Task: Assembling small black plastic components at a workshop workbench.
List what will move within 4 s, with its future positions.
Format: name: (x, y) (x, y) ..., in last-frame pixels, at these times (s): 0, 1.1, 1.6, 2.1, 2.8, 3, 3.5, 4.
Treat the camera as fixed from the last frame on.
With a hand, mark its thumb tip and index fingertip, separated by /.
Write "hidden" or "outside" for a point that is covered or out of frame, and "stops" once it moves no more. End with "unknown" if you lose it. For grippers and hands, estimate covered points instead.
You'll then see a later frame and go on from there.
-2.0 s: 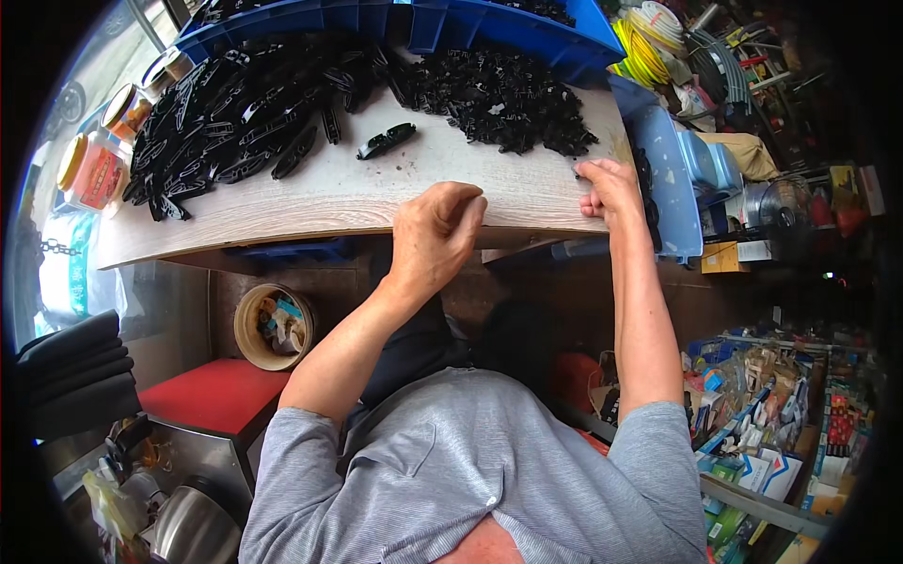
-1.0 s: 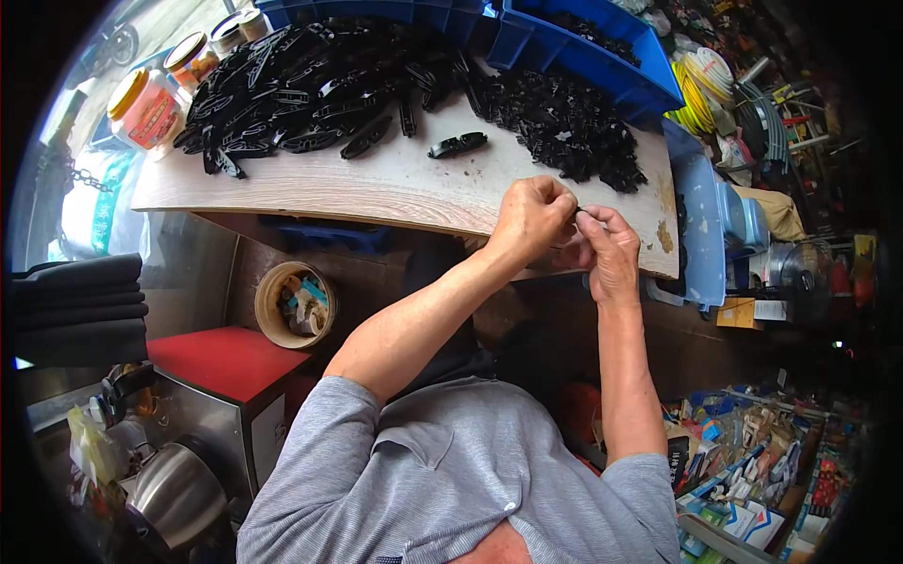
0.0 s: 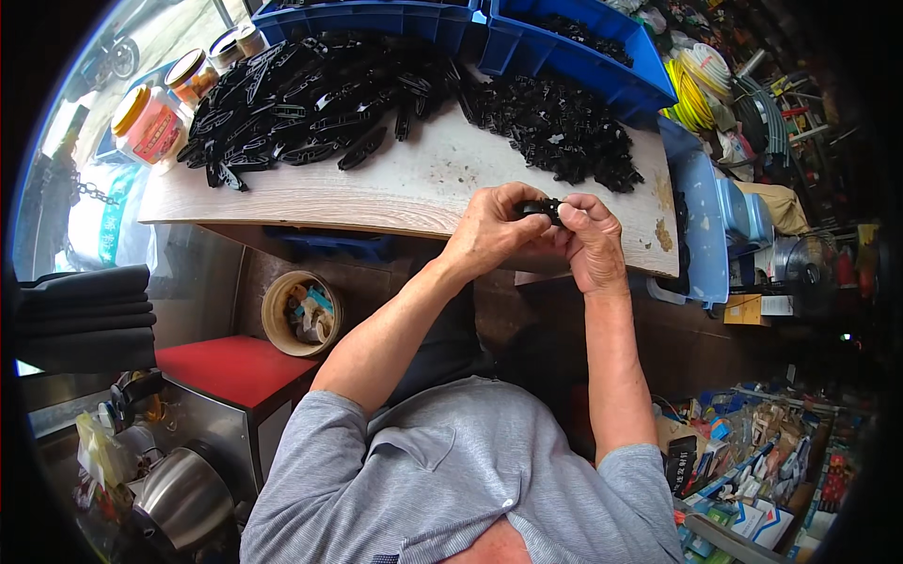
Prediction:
oblong black plastic housing: (363, 147) (363, 147) (398, 144) (428, 160) (427, 164) (427, 164) (427, 164) (423, 176)
small black plastic clip: hidden hidden hidden hidden (622, 216) (604, 219) (585, 210) (578, 204)
left hand: (546, 219)/(548, 207) (463, 189)/(456, 166) (384, 164)/(383, 142) (419, 171)/(413, 153) (538, 224)/(538, 213) (586, 219)/(585, 206) (576, 202)/(571, 210) (442, 182)/(428, 165)
right hand: (567, 210)/(568, 201) (581, 208)/(581, 235) (668, 203)/(664, 209) (619, 195)/(625, 191) (627, 212)/(628, 218) (610, 215)/(606, 219) (588, 211)/(583, 208) (589, 211)/(583, 210)

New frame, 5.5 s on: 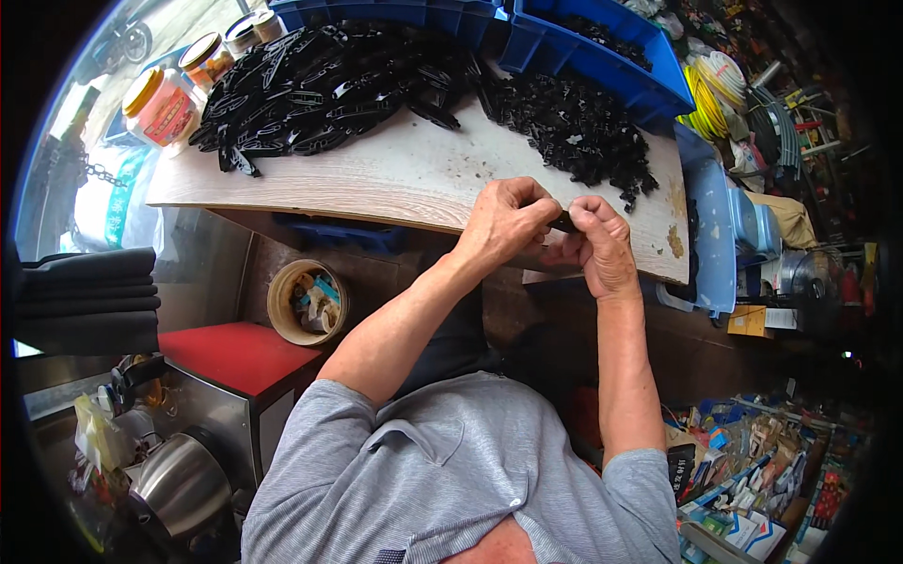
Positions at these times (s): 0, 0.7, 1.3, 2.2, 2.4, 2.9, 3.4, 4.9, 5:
oblong black plastic housing: (560, 220) (633, 209) hidden hidden hidden hidden hidden hidden hidden
oblong black plastic housing: (433, 114) (471, 125) (502, 135) (497, 145) (492, 146) (492, 146) (492, 146) (568, 211) (572, 217)
small black plastic clip: hidden hidden hidden (628, 200) (632, 205) (603, 214) (590, 215) hidden hidden
left hand: (553, 203)/(549, 215) (447, 144)/(456, 120) (487, 149)/(498, 131) (494, 140)/(487, 122) (536, 187)/(531, 172) (601, 203)/(595, 207) (578, 201)/(574, 199) (568, 197)/(564, 205) (566, 199)/(562, 206)
right hand: (576, 209)/(570, 212) (651, 215)/(635, 234) (633, 202)/(635, 213) (628, 206)/(632, 209) (634, 210)/(636, 216) (602, 218)/(606, 216) (597, 221)/(598, 216) (586, 207)/(583, 215) (580, 209)/(580, 228)

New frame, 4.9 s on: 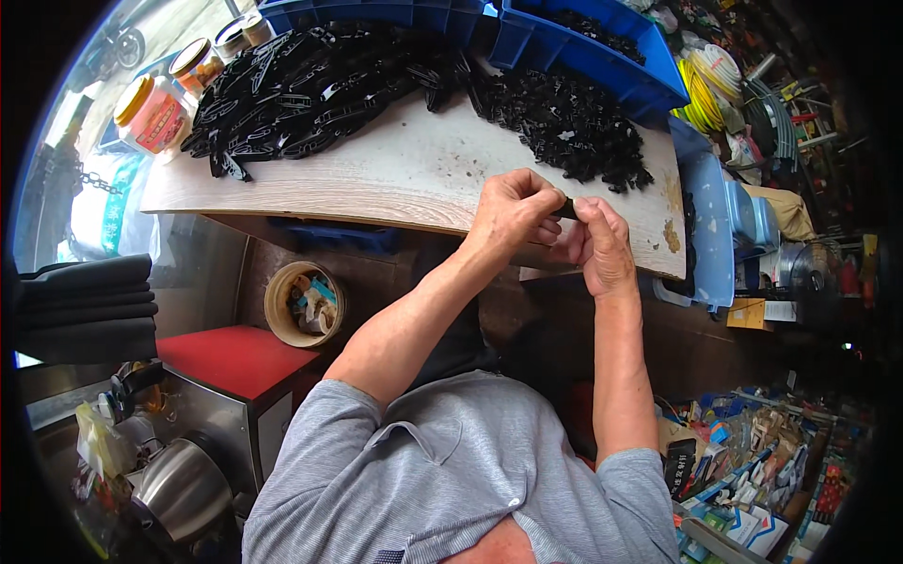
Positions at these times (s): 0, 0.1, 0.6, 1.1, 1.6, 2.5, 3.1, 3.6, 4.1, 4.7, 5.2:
oblong black plastic housing: (563, 209) (567, 215) (642, 206) hidden hidden hidden hidden hidden hidden hidden hidden
oblong black plastic housing: hidden hidden hidden (460, 111) (467, 127) (459, 133) (459, 133) (471, 126) (511, 157) (561, 202) (563, 202)
small black plastic clip: hidden hidden hidden hidden (620, 188) (611, 202) (591, 199) (594, 205) (593, 202) (582, 197) (574, 197)
left hand: (563, 194)/(559, 202) (561, 196)/(557, 203) (483, 111)/(488, 101) (457, 126)/(445, 119) (461, 129)/(447, 131) (608, 206)/(613, 192) (588, 190)/(586, 193) (464, 140)/(460, 123) (509, 189)/(491, 174) (560, 212)/(559, 198) (575, 202)/(570, 201)
right hand: (581, 204)/(579, 212) (575, 206)/(575, 225) (662, 210)/(643, 236) (647, 197)/(646, 202) (619, 193)/(624, 190) (621, 202)/(616, 205) (604, 203)/(600, 196) (610, 204)/(605, 203) (606, 204)/(603, 201) (598, 201)/(595, 196) (590, 202)/(588, 198)

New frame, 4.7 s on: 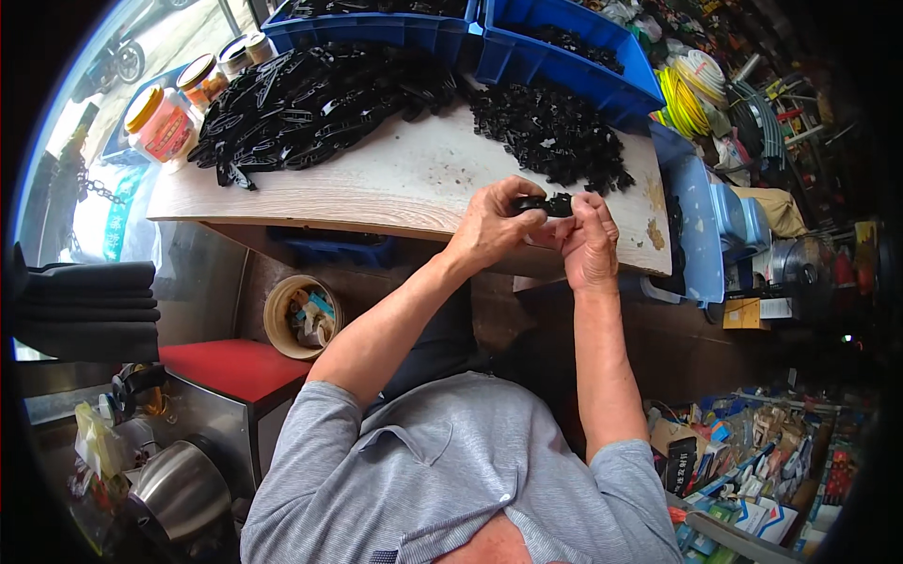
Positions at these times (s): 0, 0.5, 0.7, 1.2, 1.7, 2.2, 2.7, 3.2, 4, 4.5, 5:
oblong black plastic housing: (543, 206) (545, 206) (557, 212) (556, 213) (646, 206) hidden hidden hidden hidden hidden hidden
oblong black plastic housing: hidden hidden hidden hidden (327, 161) (446, 163) (466, 167) (460, 168) (460, 168) (475, 170) (527, 208)
small black plastic clip: hidden hidden hidden hidden hidden hidden (592, 191) (593, 200) (558, 207) stops
left hand: (543, 215)/(541, 203) (556, 204)/(552, 204) (556, 197)/(552, 206) (547, 205)/(544, 211) (324, 176)/(319, 151) (434, 168)/(439, 151) (452, 151)/(450, 135) (562, 197)/(553, 195) (548, 203)/(548, 203) (479, 199)/(473, 181) (528, 215)/(526, 198)
right hand: (579, 203)/(576, 198) (571, 205)/(570, 201) (572, 204)/(573, 199) (569, 205)/(567, 226) (660, 213)/(643, 227) (632, 196)/(632, 202) (599, 191)/(603, 195) (591, 208)/(596, 211) (563, 214)/(566, 209) (571, 203)/(568, 204) (566, 209)/(565, 203)

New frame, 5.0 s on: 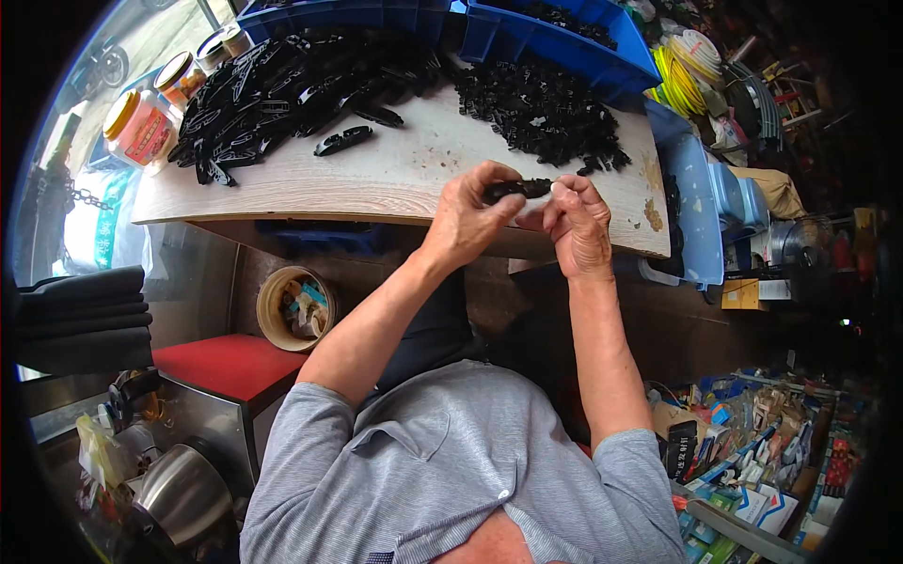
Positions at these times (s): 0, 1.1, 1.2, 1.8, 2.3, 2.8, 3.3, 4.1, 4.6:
oblong black plastic housing: (343, 141) (343, 141) (343, 141) (413, 152) (442, 155) (436, 158) (436, 158) (439, 149) (494, 185)
small black plastic clip: hidden hidden hidden hidden (587, 175) (571, 188) (560, 194) (541, 198) (550, 193)
left hand: (519, 196)/(517, 178) (526, 190)/(527, 194) (517, 192)/(515, 188) (394, 163)/(400, 146) (439, 161)/(433, 142) (554, 197)/(553, 190) (554, 195)/(554, 200) (452, 176)/(439, 158) (494, 193)/(489, 177)
right hand: (560, 189)/(558, 182) (545, 189)/(551, 215) (553, 192)/(558, 216) (621, 176)/(621, 188) (590, 170)/(594, 175) (577, 192)/(575, 195) (569, 196)/(568, 193) (557, 197)/(556, 195) (567, 196)/(563, 192)

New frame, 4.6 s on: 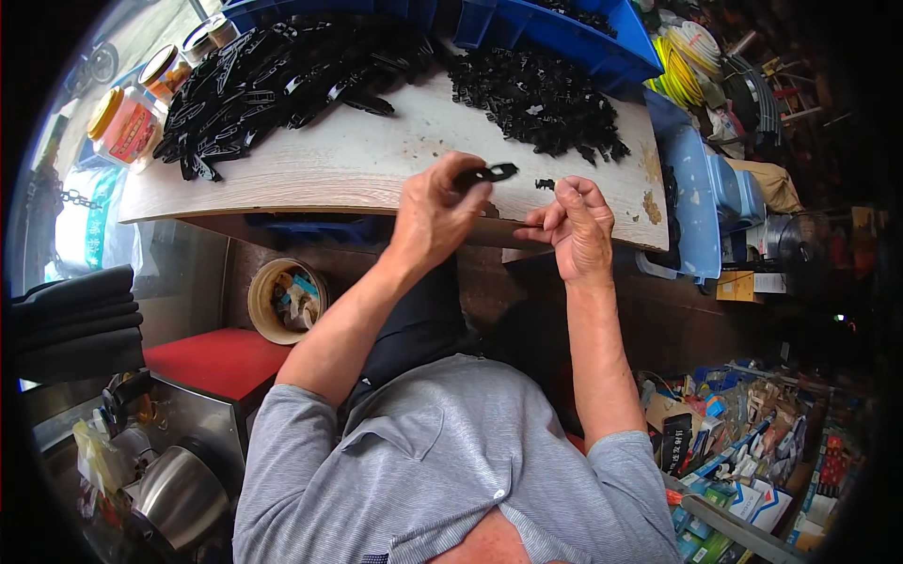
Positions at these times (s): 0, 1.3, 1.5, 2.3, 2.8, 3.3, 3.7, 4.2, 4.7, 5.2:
oblong black plastic housing: (485, 175) (537, 214) (576, 193) hidden hidden hidden hidden hidden hidden hidden
oblong black plastic housing: hidden hidden hidden (439, 132) (434, 134) (434, 134) (434, 134) (434, 134) (473, 149) (518, 178)
small black plastic clip: hidden hidden hidden hidden (592, 161) (579, 178) (567, 168) (558, 182) (540, 166) (537, 172)
left hand: (486, 184)/(480, 167) (514, 184)/(508, 185) (383, 98)/(370, 76) (426, 146)/(427, 124) (505, 191)/(502, 182) (573, 169)/(567, 162) (561, 166)/(563, 162) (545, 170)/(542, 166) (471, 161)/(468, 140) (530, 188)/(529, 174)
right hand: (562, 186)/(558, 182) (555, 200)/(561, 229) (603, 192)/(589, 234) (595, 159)/(600, 161) (596, 167)/(597, 173) (584, 177)/(581, 179) (569, 179)/(570, 175) (567, 180)/(565, 181) (557, 168)/(555, 166) (551, 173)/(549, 167)

